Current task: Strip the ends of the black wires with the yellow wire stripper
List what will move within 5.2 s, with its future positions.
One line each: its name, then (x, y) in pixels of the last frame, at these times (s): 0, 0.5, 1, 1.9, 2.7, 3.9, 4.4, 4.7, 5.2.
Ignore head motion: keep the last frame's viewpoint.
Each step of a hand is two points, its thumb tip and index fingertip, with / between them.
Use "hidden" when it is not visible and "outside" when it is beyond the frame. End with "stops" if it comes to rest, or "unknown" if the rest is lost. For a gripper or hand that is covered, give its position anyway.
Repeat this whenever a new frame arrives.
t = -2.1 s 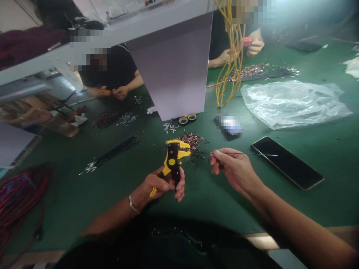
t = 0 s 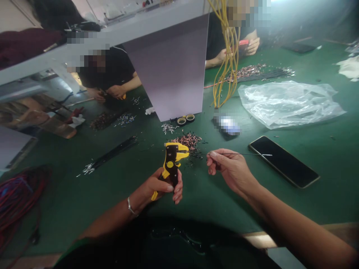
left hand: (172, 190)/(180, 182) (177, 187)/(178, 182) (175, 187)/(179, 180) (165, 187)/(183, 177) (166, 200)/(188, 174) (165, 197)/(186, 176) (166, 196)/(185, 177) stops

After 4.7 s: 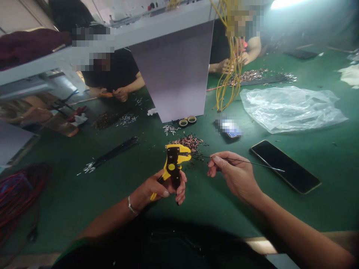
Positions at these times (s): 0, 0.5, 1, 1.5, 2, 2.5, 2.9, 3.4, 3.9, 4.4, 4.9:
yellow and black wire stripper: (171, 167) (171, 167) (170, 166) (170, 166) (169, 165) (170, 167) (171, 168) (170, 166) (168, 156) (160, 148) (159, 150)
thin black wire with white tip: (243, 161) (243, 162) (242, 161) (242, 161) (240, 161) (240, 158) (239, 157) (235, 155) (241, 154) (233, 159) (229, 158)
left hand: (167, 197)/(185, 180) (166, 196)/(186, 181) (166, 196)/(181, 182) (170, 195)/(181, 184) (176, 190)/(180, 183) (178, 191)/(179, 185) (179, 192)/(179, 187) (178, 192)/(178, 186) (166, 176)/(181, 167) (161, 172)/(175, 157) (162, 175)/(173, 159)

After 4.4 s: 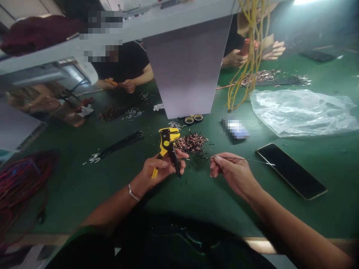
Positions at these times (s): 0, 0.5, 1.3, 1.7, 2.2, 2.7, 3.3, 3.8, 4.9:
yellow and black wire stripper: (166, 143) (165, 145) (173, 152) (174, 156) (177, 158) (179, 161) (179, 163) stops
thin black wire with white tip: (240, 159) (235, 158) (244, 156) (246, 158) (251, 187) (238, 209) (240, 213) (241, 214) (246, 162)
left hand: (167, 166)/(180, 153) (167, 170)/(178, 155) (173, 176)/(188, 157) (176, 179)/(191, 159) (178, 184)/(192, 164) (180, 187)/(193, 166) (182, 188)/(190, 174) (186, 185)/(185, 181) (175, 195)/(192, 182)
right hand: (214, 158)/(213, 160) (213, 158)/(213, 161) (220, 155)/(220, 155) (222, 157)/(221, 154) (216, 172)/(210, 170) (211, 184)/(197, 179) (210, 187)/(196, 182) (210, 187)/(198, 182) (223, 156)/(220, 154)

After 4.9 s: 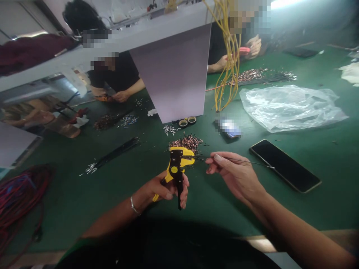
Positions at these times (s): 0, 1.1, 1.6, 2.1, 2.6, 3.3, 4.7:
yellow and black wire stripper: (174, 170) (172, 172) (170, 171) (171, 171) (169, 161) (165, 153) (162, 150)
thin black wire with white tip: (237, 161) (232, 163) (230, 159) (228, 158) (231, 158) (223, 171) (238, 174)
left hand: (170, 200)/(187, 186) (173, 199)/(182, 192) (177, 197)/(181, 191) (180, 193)/(179, 190) (171, 187)/(178, 178) (178, 173)/(176, 167) (175, 168)/(171, 161)
right hand: (214, 157)/(212, 155) (209, 163)/(206, 162) (214, 157)/(209, 158) (211, 156)/(209, 161) (210, 155)/(210, 161) (199, 171)/(200, 176) (212, 168)/(211, 177)

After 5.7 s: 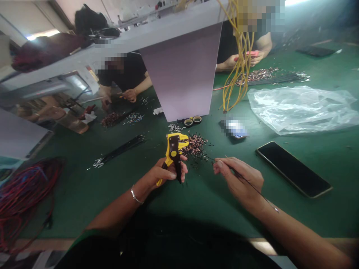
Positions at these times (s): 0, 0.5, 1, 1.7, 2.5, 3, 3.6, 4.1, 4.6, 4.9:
yellow and black wire stripper: (173, 154) (176, 158) (178, 163) (183, 168) (182, 169) (182, 163) (150, 139) (162, 152) (172, 165) (179, 175)
thin black wire with white tip: (245, 179) (244, 187) (234, 197) (225, 205) (221, 206) (239, 167) (229, 163) (227, 165) (233, 155) (223, 159)
left hand: (174, 178)/(186, 160) (175, 183)/(188, 165) (179, 189)/(191, 169) (188, 191)/(194, 179) (190, 185)/(186, 183) (178, 185)/(192, 176) (152, 165)/(167, 144) (162, 176)/(173, 156) (171, 191)/(188, 167) (176, 193)/(195, 176)
right hand: (220, 163)/(213, 165) (218, 167)/(211, 167) (210, 174)/(203, 175) (205, 180)/(197, 182) (201, 183)/(196, 185) (212, 159)/(212, 166) (207, 161)/(210, 163) (209, 163)/(205, 162) (211, 152)/(207, 150) (204, 160)/(201, 159)

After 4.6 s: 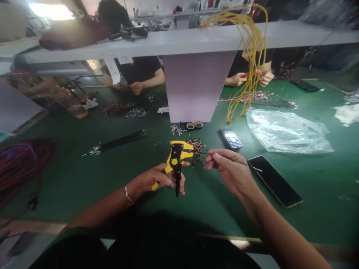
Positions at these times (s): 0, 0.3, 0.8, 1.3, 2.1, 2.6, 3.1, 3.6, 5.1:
yellow and black wire stripper: (174, 161) (179, 172) (177, 168) (176, 168) (176, 168) (176, 167) (176, 167) (175, 167) (170, 156)
thin black wire with white tip: (232, 160) (222, 162) (224, 162) (221, 163) (221, 164) (222, 165) (222, 164) (222, 164) (225, 160)
left hand: (171, 184)/(189, 166) (176, 187)/(193, 175) (171, 195)/(192, 171) (169, 195)/(191, 173) (170, 194)/(188, 182) (169, 194)/(184, 185) (169, 193)/(182, 185) (172, 192)/(181, 186) (172, 179)/(175, 173)
right hand: (213, 155)/(210, 153) (206, 161)/(202, 160) (210, 159)/(207, 158) (204, 163)/(202, 161) (203, 165)/(200, 164) (202, 164)/(201, 165) (202, 164)/(201, 166) (202, 164)/(201, 165) (208, 156)/(208, 160)

